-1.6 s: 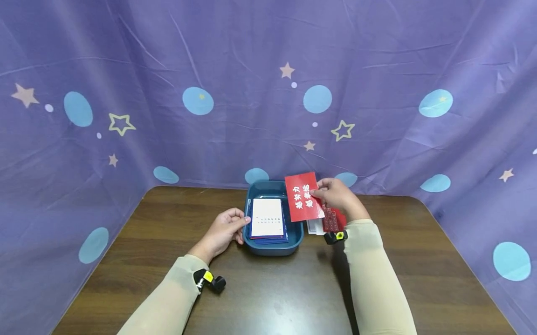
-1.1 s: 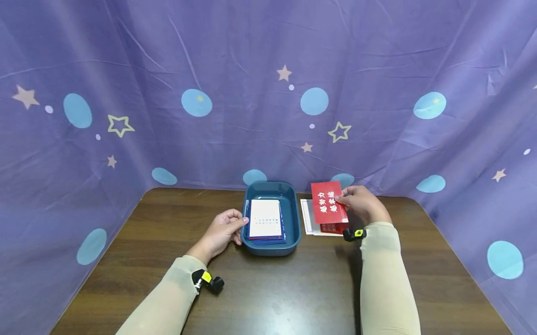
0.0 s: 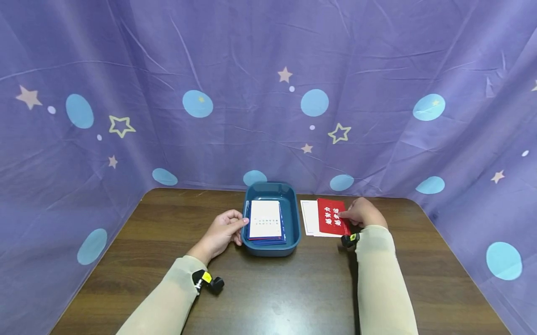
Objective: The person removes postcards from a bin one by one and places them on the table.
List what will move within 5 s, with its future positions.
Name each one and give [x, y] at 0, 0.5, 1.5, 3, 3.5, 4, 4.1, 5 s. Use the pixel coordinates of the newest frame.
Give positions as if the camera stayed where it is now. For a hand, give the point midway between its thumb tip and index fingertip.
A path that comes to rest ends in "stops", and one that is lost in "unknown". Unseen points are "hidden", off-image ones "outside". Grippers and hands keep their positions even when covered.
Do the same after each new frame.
white postcard with small blue text: [265, 219] [265, 219] [265, 219] [278, 204] [307, 200] [330, 209] [332, 211] [337, 216]
right hand: [339, 217] [325, 197] [262, 203] [275, 195] [304, 194] [328, 205] [329, 208] [336, 217]

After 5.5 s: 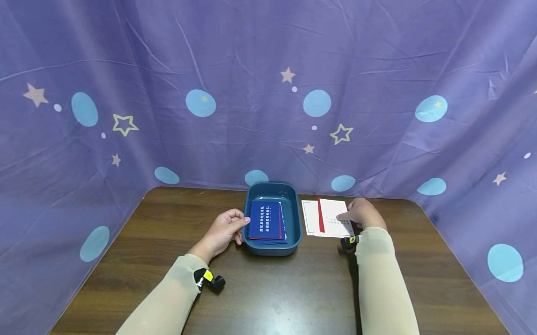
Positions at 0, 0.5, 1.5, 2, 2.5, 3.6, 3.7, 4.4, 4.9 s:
blue postcard with white text: [265, 220] [265, 220] [265, 220] [265, 220] [269, 221] [300, 199] [305, 200] [336, 204] [342, 214]
right hand: [338, 218] [328, 201] [276, 198] [261, 206] [266, 211] [300, 192] [305, 193] [336, 198] [342, 208]

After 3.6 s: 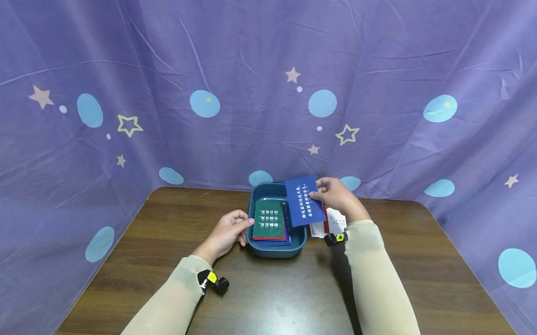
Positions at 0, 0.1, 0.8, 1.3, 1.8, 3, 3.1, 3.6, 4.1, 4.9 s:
blue postcard with white text: [305, 201] [310, 202] [342, 206] [347, 216] [345, 219] stops
right hand: [305, 193] [310, 194] [341, 200] [347, 210] [346, 216] [338, 203] [334, 202] [312, 201] [277, 199] [266, 214]

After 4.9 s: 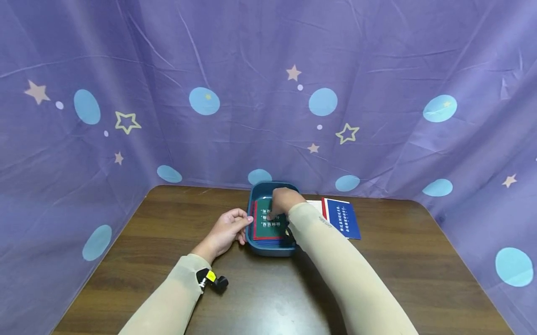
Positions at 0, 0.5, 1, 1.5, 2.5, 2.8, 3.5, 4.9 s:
green postcard with white text: [272, 218] [275, 213] [290, 200] [323, 196] [347, 215] [346, 218] stops
right hand: [266, 213] [275, 205] [290, 194] [323, 191] [348, 213] [349, 217] [347, 206] [267, 205]

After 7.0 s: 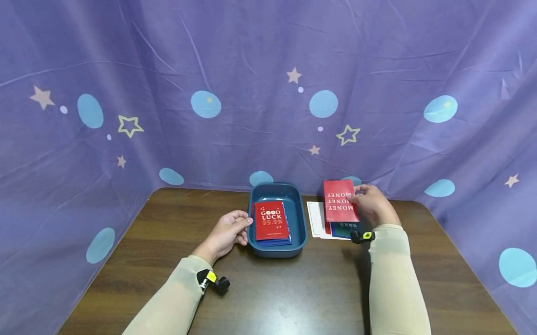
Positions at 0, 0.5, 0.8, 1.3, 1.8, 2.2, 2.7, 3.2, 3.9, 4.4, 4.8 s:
red MONEY postcard: [341, 201] [351, 212] [351, 217] stops
red GOOD LUCK postcard: [271, 220] [271, 220] [271, 220] [271, 220] [271, 220] [271, 220] [271, 220] [271, 220] [272, 221] [272, 215] [282, 206]
right hand: [342, 197] [353, 210] [353, 216] [354, 218] [345, 201] [325, 194] [301, 197] [271, 201] [264, 213] [271, 201] [280, 198]

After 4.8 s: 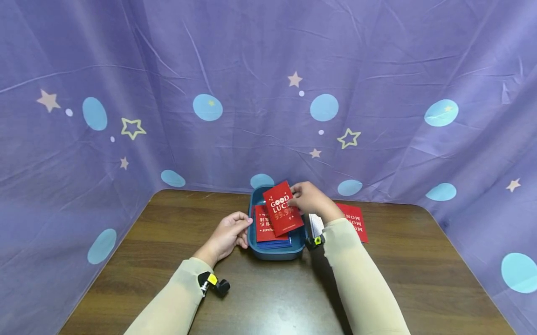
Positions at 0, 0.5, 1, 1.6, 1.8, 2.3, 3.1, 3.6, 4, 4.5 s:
red GOOD LUCK postcard: [283, 208] [309, 200] [342, 202] [355, 217] [353, 220] [350, 221] stops
right hand: [281, 200] [309, 194] [343, 199] [355, 217] [355, 220] [354, 222] [341, 204] [306, 199] [276, 200] [265, 215]

